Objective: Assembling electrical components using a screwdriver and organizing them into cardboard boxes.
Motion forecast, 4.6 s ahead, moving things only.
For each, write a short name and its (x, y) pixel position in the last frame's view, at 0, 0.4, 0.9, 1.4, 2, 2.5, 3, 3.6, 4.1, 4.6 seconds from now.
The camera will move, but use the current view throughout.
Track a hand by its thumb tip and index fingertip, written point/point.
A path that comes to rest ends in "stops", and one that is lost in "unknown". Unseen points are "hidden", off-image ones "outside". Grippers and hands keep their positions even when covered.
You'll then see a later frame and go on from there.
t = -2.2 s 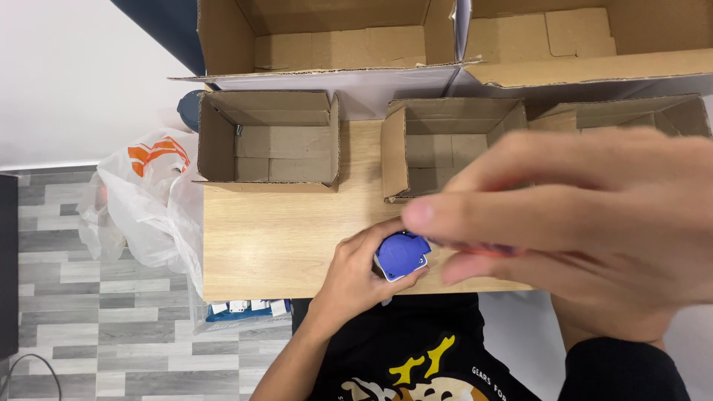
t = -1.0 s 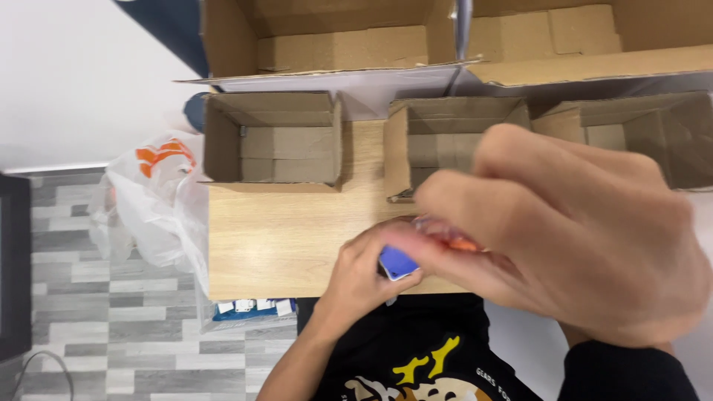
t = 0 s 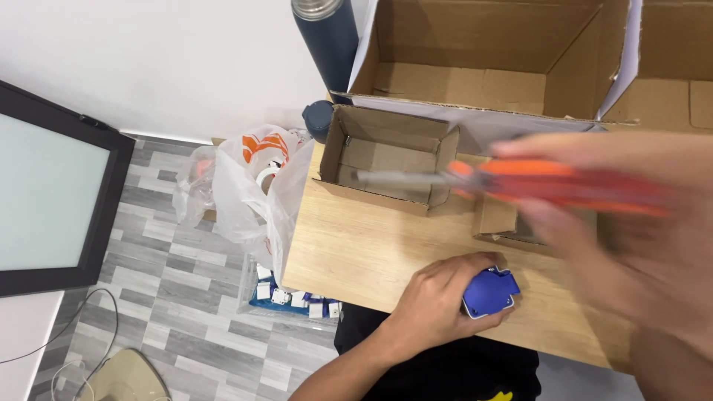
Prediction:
orange-handled screwdriver: (501, 182) (391, 167) (489, 204) (604, 327) (580, 391) outside outside outside (525, 365) (531, 387)
small metal screw: hidden hidden hidden (418, 248) (408, 333) outside outside outside outside outside
left hand: (510, 311)/(495, 264) (504, 314)/(491, 267) (506, 345)/(485, 272) (411, 302)/(395, 264) (411, 353)/(418, 344) (424, 395)/(432, 387) outside outside (549, 384)/(550, 340) (591, 377)/(536, 336)
right hand: (526, 193)/(511, 156) (406, 180)/(400, 160) (521, 229)/(553, 207) (675, 377)/outside outside outside outside/(473, 398) (469, 319)/(481, 271) (468, 310)/(499, 271) (469, 311)/(494, 267)

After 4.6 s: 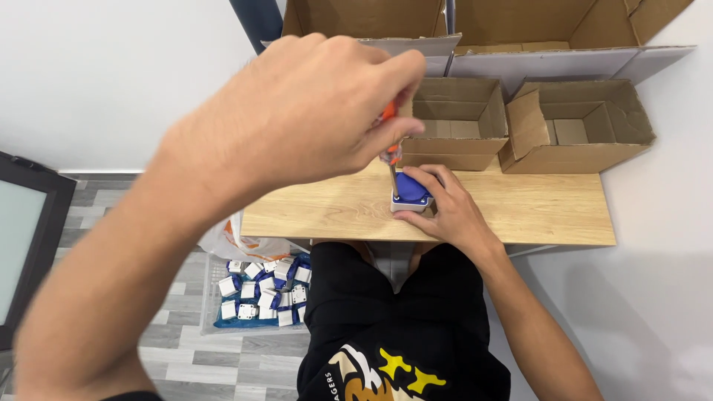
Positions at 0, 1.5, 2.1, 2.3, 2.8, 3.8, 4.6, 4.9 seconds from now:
orange-handled screwdriver: (390, 147) (398, 190) (397, 181) (399, 184) (398, 187) (394, 189) (394, 188) (405, 165)
left hand: (416, 123)/(382, 105) (438, 132)/(416, 110) (464, 124)/(405, 93) (408, 132)/(406, 133) (450, 147)/(425, 90) (402, 126)/(398, 127) (410, 128)/(408, 129) (383, 179)/(418, 160)

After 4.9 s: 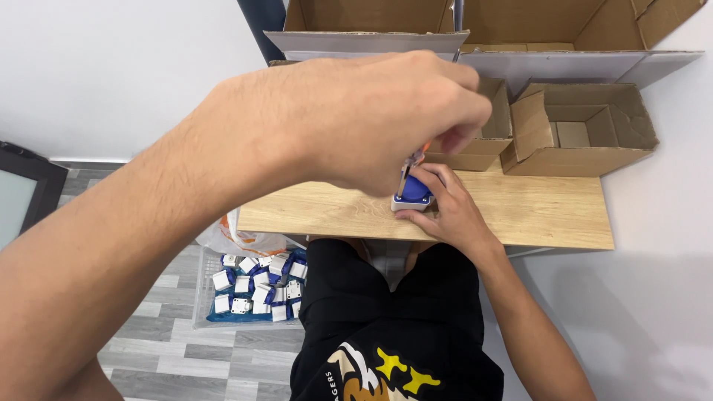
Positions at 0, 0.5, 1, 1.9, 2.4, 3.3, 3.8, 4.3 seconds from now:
orange-handled screwdriver: (414, 159) (401, 181) (401, 178) (401, 173) (407, 165) (423, 148) (398, 129) (178, 41)
blue and white electrical socket: (413, 192) (412, 190) (412, 199) (413, 189) (417, 193) (412, 191) (425, 204) (410, 204)
left hand: (391, 173)/(428, 154) (438, 128)/(422, 115) (452, 149)/(445, 106) (445, 120)/(422, 92) (414, 181)/(440, 138) (383, 125)/(427, 136) (369, 116)/(417, 89) (147, 58)/outside

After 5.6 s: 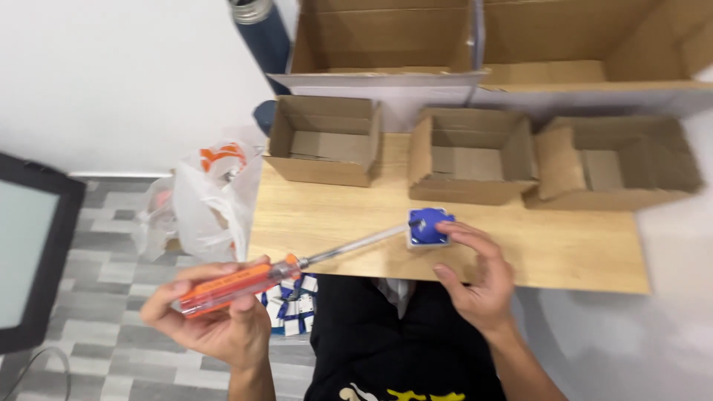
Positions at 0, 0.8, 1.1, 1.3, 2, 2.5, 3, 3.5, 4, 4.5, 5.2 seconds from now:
orange-handled screwdriver: (281, 268) (326, 279) (325, 278) (328, 277) (265, 290) (280, 242) (378, 213) (419, 200) (410, 187) (429, 212) (427, 211)
blue and white electrical socket: (429, 227) (430, 226) (430, 226) (430, 226) (430, 226) (436, 227) (435, 230) stops
small metal screw: hidden (460, 266) (456, 270) (452, 275) (407, 247) (397, 231) (418, 247) (423, 245) (428, 244) hidden hidden
left hand: (247, 301)/(186, 290) (294, 287)/(253, 274) (294, 286)/(256, 271) (298, 280)/(261, 258) (259, 299)/(171, 297) (296, 247)/(181, 224) (418, 222)/(393, 162) (450, 227)/(445, 145) (442, 190)/(386, 163) (446, 239)/(441, 169) (418, 224)/(441, 172)
right hand: (438, 262)/(454, 235) (453, 273)/(458, 266) (451, 276)/(455, 270) (448, 278)/(453, 275) (412, 258)/(435, 216) (426, 250)/(434, 202) (425, 251)/(430, 206) stops

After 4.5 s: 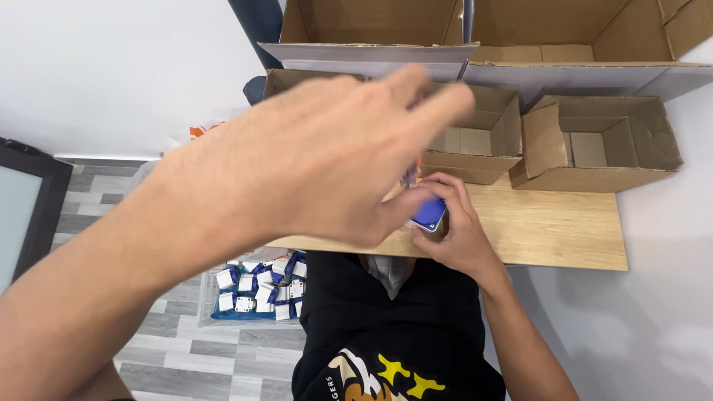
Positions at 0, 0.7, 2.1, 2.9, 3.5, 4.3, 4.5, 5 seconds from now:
orange-handled screwdriver: (412, 173) (411, 173) hidden (399, 192) hidden hidden hidden (405, 201)
left hand: (428, 199)/(425, 130) (402, 185)/(425, 134) (396, 143)/(400, 160) (447, 136)/(394, 128) (377, 176)/(412, 187) (401, 163)/(410, 187) (416, 220)/(424, 206) (465, 139)/(428, 121)
right hand: (414, 228)/(421, 185) (412, 228)/(420, 186) (411, 230)/(421, 188) (411, 230)/(419, 187) (412, 229)/(419, 187) (412, 228)/(424, 190) (411, 231)/(426, 205) (412, 228)/(419, 186)

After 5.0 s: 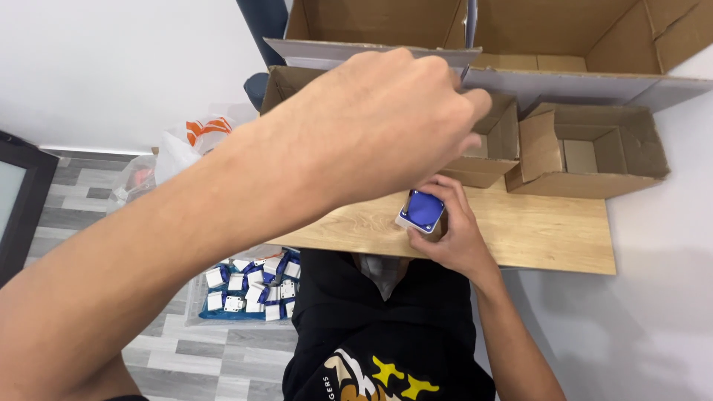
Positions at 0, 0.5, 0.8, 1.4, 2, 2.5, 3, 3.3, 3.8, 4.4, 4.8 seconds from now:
orange-handled screwdriver: (408, 200) (408, 199) (409, 199) hidden hidden (422, 146) (430, 173) (430, 163) (428, 175) (301, 142) (248, 189)
blue and white electrical socket: (421, 212) (422, 213) (422, 212) (430, 219) (430, 217) (419, 211) (419, 219) (419, 226) (421, 221) (418, 220) (415, 221)
left hand: (469, 142)/(433, 122) (401, 181)/(434, 195) (459, 121)/(425, 113) (435, 208)/(460, 163) (399, 156)/(421, 178) (434, 171)/(441, 120) (428, 160)/(479, 142) (434, 179)/(474, 133) (420, 175)/(478, 127) (305, 150)/(247, 69) (216, 186)/(173, 167)
right hand: (410, 229)/(418, 188) (412, 229)/(419, 189) (409, 229)/(421, 188) (407, 230)/(424, 187) (415, 229)/(422, 192) (406, 230)/(417, 188) (413, 240)/(412, 194) (414, 238)/(412, 210) (415, 242)/(428, 213) (410, 242)/(414, 199) (404, 243)/(404, 194)

